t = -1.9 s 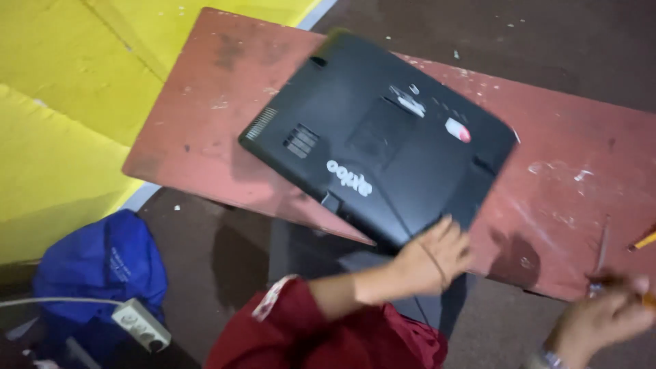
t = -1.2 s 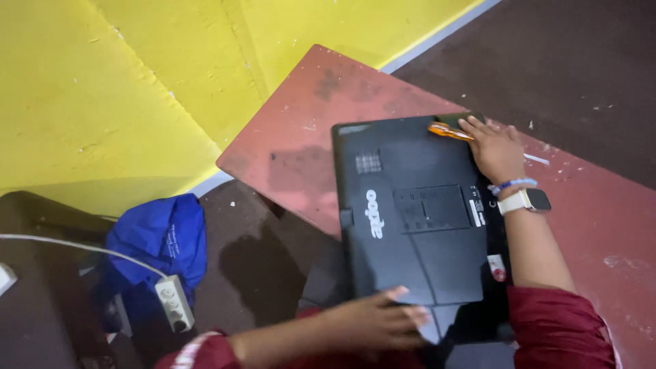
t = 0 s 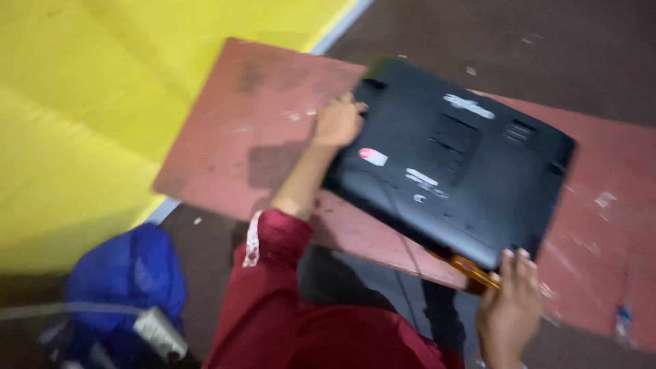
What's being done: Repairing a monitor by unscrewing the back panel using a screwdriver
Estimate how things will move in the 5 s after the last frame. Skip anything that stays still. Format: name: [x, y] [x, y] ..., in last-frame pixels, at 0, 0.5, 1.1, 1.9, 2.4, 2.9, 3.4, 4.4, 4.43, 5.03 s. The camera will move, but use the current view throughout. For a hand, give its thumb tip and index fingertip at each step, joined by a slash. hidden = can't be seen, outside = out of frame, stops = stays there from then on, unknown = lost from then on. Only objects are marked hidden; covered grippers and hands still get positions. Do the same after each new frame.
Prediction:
black Axioo monitor: [451, 162] [446, 169] [432, 171] stops
long screwdriver with translucent orange handle: [495, 284] [528, 270] [511, 280] outside outside [493, 356] [501, 358] outside outside [653, 284]
small screw: hidden hidden hidden [192, 177] [409, 267] [416, 259] [419, 264] [457, 296] [459, 297] [587, 286]
left hand: [355, 116]/[363, 111] [267, 180]/[255, 171] [212, 171]/[210, 177] [199, 171]/[205, 176] [403, 255]/[401, 262] [408, 242]/[410, 261] [417, 250]/[416, 267] [459, 294]/[462, 293] [463, 294]/[465, 293] [582, 294]/[585, 294]
right hand: [494, 279]/[504, 253] [532, 259]/[542, 237] [518, 272]/[533, 249] [607, 365]/[590, 333] [520, 365]/[503, 336] outside/[469, 325] outside/[475, 330] outside/[529, 361] outside/[531, 362] [616, 269]/[598, 295]

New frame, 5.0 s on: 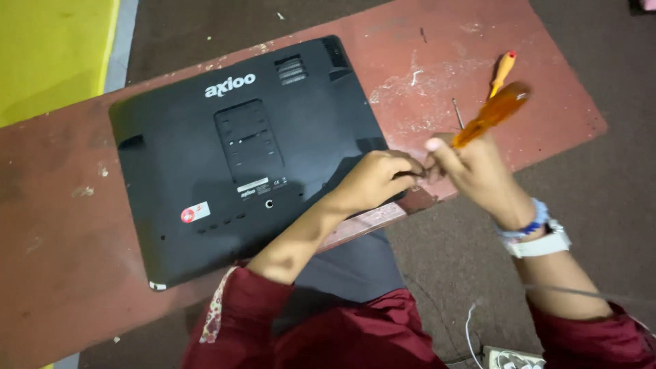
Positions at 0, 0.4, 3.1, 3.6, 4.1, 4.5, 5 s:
long screwdriver with translucent orange handle: [457, 141] [450, 152] hidden [274, 275] [246, 282] [225, 284] [208, 284]
small screw: hidden hidden outside [171, 304] [148, 314] [118, 330] [109, 345]
left hand: [421, 185]/[424, 182] [418, 185]/[421, 181] [17, 319]/[21, 322] [150, 302]/[178, 307] [133, 318]/[155, 321] [98, 332]/[129, 333] [84, 352]/[116, 342]
right hand: [427, 148]/[433, 176] [416, 153]/[419, 171] unknown

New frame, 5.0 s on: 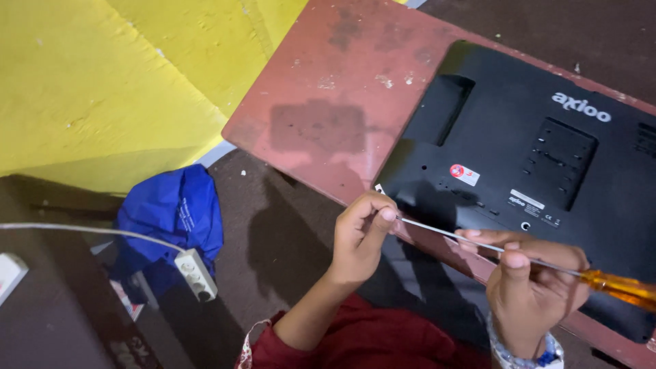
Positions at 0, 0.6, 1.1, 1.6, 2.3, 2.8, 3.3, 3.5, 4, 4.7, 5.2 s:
long screwdriver with translucent orange handle: [570, 272] [576, 275] [576, 273] [586, 267] [409, 147] [405, 150] [412, 151] [406, 164] [399, 156] [413, 174] [414, 171]
small screw: [400, 218] [393, 223] [396, 222] [404, 221] [386, 183] [384, 186] hidden hidden hidden hidden hidden
left hand: [390, 208]/[395, 219] [385, 213]/[389, 226] [388, 214]/[393, 227] [396, 211]/[396, 218] [387, 187]/[384, 185] [384, 188]/[383, 186] [387, 187]/[391, 183] [390, 189]/[393, 182] [390, 186]/[389, 181] [351, 161]/[345, 163] [294, 128]/[292, 124]
right hand: [514, 244]/[516, 252] [518, 255]/[525, 253] [521, 255]/[525, 253] [516, 244]/[520, 249] [391, 170]/[396, 168] [386, 171]/[390, 170] [385, 172]/[387, 165] [387, 174]/[391, 170] [371, 174]/[381, 168] [389, 179]/[400, 177] [389, 178]/[403, 184]

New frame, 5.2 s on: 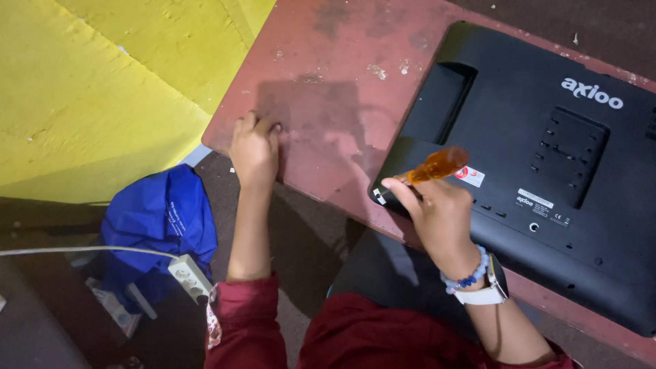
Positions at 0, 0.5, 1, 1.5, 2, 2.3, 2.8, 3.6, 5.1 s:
long screwdriver with translucent orange handle: [412, 177] [643, 320] outside [649, 331] [633, 315] [628, 286] [571, 237] [567, 229] [617, 260]
small screw: [279, 129] [363, 179] [509, 265] [488, 251] [475, 251] [478, 244] [482, 233] [483, 228] [492, 236]
left hand: [279, 129]/[276, 125] [422, 221]/[424, 231] [505, 254]/[494, 268] [481, 242]/[481, 246] [478, 246]/[474, 247] [484, 236]/[480, 237] [477, 230]/[476, 234] [465, 225]/[475, 218] [488, 235]/[474, 233]
right hand: [385, 187]/[400, 192] [617, 297]/[588, 295] [652, 341]/[613, 333] [621, 313]/[600, 310] [604, 310]/[571, 293] [576, 274]/[564, 269] [530, 230]/[514, 232] [527, 222]/[512, 226] [563, 243]/[551, 245]

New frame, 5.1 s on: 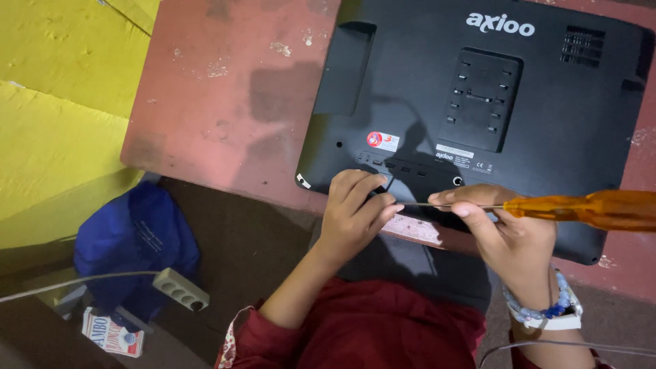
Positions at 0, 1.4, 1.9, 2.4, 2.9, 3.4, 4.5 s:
long screwdriver with translucent orange handle: [505, 207] [436, 198] [428, 194] [411, 205] [401, 182] [409, 199] outside
left hand: [402, 201]/[389, 202] [393, 203]/[394, 196] [399, 201]/[400, 202] [401, 204]/[400, 200] [399, 202]/[402, 194] [401, 203]/[404, 198] [347, 165]/[329, 121]
right hand: [454, 199]/[448, 203] [401, 200]/[409, 200] [391, 196]/[403, 196] [383, 204]/[401, 202] [391, 199]/[408, 193] [394, 199]/[406, 196] outside

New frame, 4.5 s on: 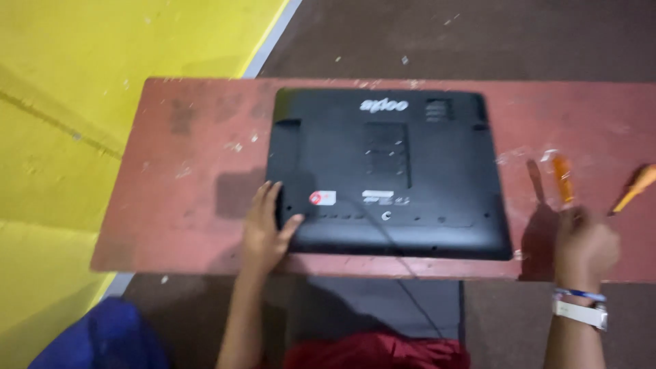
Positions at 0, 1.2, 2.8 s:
black Axioo monitor: [386, 170] [443, 230] [395, 203]
left hand: [301, 218]/[280, 186] [220, 248]/[199, 208] [325, 159]/[308, 117]
right hand: [568, 205]/[569, 214] outside [446, 311]/[443, 322]

